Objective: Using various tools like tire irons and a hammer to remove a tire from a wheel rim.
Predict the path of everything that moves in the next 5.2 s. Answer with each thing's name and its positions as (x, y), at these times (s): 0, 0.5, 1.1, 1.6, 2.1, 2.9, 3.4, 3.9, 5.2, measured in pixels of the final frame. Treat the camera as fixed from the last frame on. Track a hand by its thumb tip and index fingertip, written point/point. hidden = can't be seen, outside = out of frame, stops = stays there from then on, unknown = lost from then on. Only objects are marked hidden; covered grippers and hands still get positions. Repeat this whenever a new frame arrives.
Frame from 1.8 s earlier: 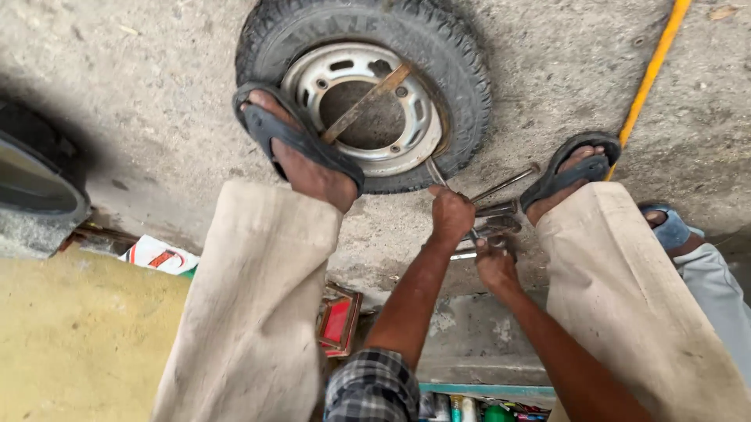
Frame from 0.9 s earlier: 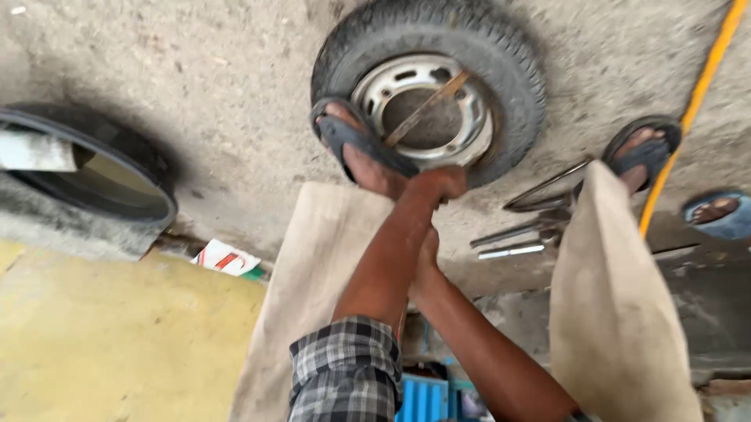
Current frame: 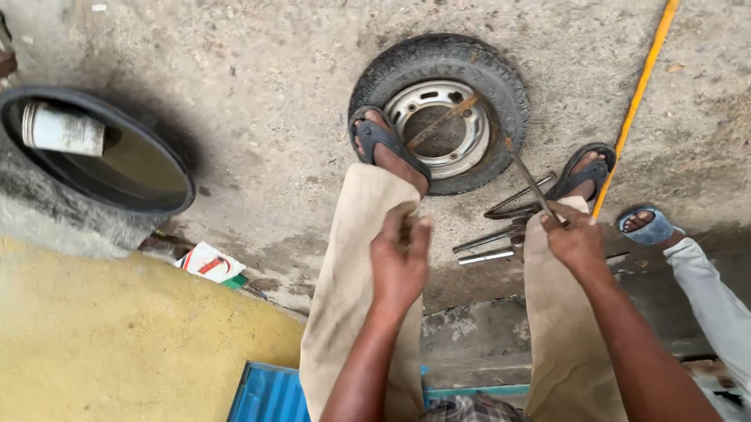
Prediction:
steel tire iron: (534, 188) (541, 177) (550, 173) (522, 238) (501, 217) (479, 217) (483, 181) (459, 216) (459, 230)
left hand: (423, 223)/(416, 208) (441, 228)/(429, 215) (352, 349)/(340, 334) (362, 321)/(356, 308) (517, 222)/(491, 213) (483, 204)/(473, 203) (476, 185)/(472, 181) (469, 209)/(458, 203) (475, 215)/(463, 217)
right hand: (543, 215)/(548, 203) (543, 209)/(555, 198) (552, 210)/(562, 195) (525, 268)/(534, 269) (510, 251)/(505, 258) (488, 252)/(472, 263) (439, 199)/(430, 199) (456, 249)/(458, 245) (473, 246)/(461, 255)

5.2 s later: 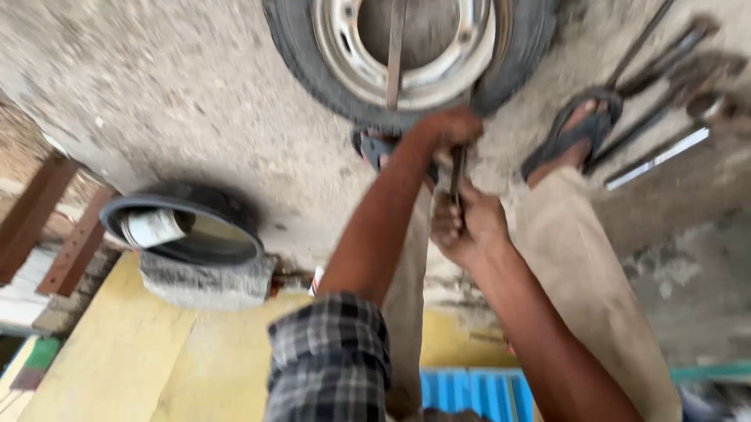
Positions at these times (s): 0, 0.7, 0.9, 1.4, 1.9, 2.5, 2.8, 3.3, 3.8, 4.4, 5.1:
steel tire iron: (458, 166) (394, 135) (452, 169) (466, 183) (457, 191) (399, 163) (370, 80) (482, 173) (478, 163) (477, 170) (476, 190)
rusty flat metal bar: (397, 41) (397, 41) (397, 41) (397, 41) (397, 41) (397, 41) (397, 41) (406, 25) (405, 21) (504, 16) (655, 8)
left hand: (490, 131)/(479, 141) (370, 77)/(362, 91) (446, 153)/(429, 156) (456, 159)/(475, 175) (451, 150)/(464, 172) (380, 107)/(403, 106) (291, 102)/(321, 106) (410, 47)/(403, 28) (408, 57)/(411, 64) (217, 3)/(220, 20) outside
right hand: (469, 183)/(447, 205) (357, 170)/(351, 182) (445, 218)/(444, 226) (485, 216)/(473, 236) (471, 216)/(462, 245) (396, 150)/(370, 162) (336, 71)/(327, 94) (483, 224)/(494, 242) (487, 212)/(502, 225) (490, 214)/(503, 224) (496, 231)/(509, 228)

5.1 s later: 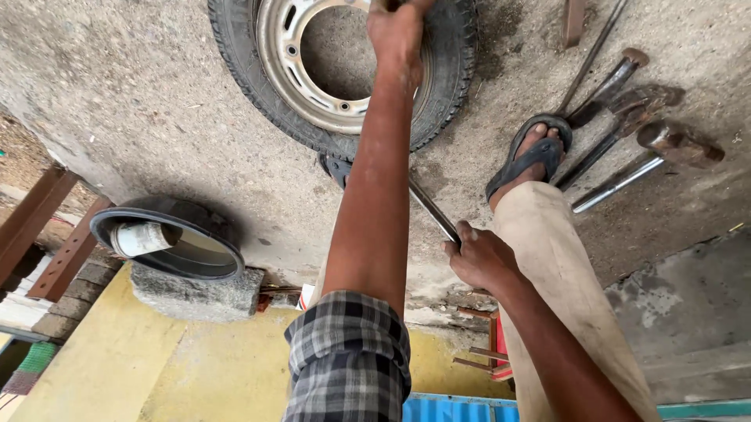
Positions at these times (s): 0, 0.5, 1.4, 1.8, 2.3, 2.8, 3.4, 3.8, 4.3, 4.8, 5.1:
black tire on a white wheel rim: (343, 53) (297, 82) (312, 91) stops
steel tire iron: (428, 204) (441, 207) (477, 146) (464, 140) (482, 143) (432, 173) (379, 123) (432, 183) (440, 180) (431, 204) (389, 192)
left hand: outside (314, 44)/(317, 35) (469, 134)/(448, 141) (465, 117)/(446, 130) (486, 123)/(465, 134) (442, 165)/(435, 170) (387, 136)/(379, 129) (447, 185)/(443, 180) (445, 164)/(423, 163) (439, 172)/(426, 167) (428, 152)/(416, 167)
right hand: (445, 243)/(461, 240) (464, 241)/(478, 226) (509, 181)/(516, 195) (500, 179)/(512, 189) (516, 169)/(528, 185) (443, 215)/(432, 227) (340, 173)/(329, 181) (448, 234)/(447, 230) (468, 221)/(461, 243) (443, 234)/(430, 264) (386, 203)/(367, 219)

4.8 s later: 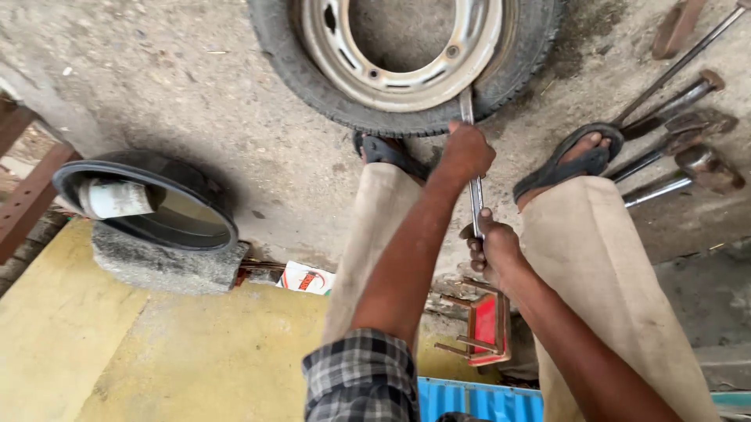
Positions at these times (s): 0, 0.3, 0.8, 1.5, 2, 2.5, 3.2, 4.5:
steel tire iron: (474, 173) (446, 152) (390, 148) (436, 188) (422, 205) (358, 111) (465, 210) (484, 142)
left hand: (483, 142)/(469, 136) (487, 115)/(463, 133) (298, 146)/(319, 153) (430, 167)/(446, 184) (422, 152)/(430, 175) (332, 128)/(368, 123) (384, 84)/(389, 54) (466, 126)/(491, 131)
right hand: (486, 205)/(469, 235) (455, 159)/(437, 173) (358, 176)/(352, 180) (456, 222)/(441, 242) (433, 227)/(415, 257) (338, 108)/(309, 120) (462, 253)/(454, 257) (513, 181)/(508, 207)

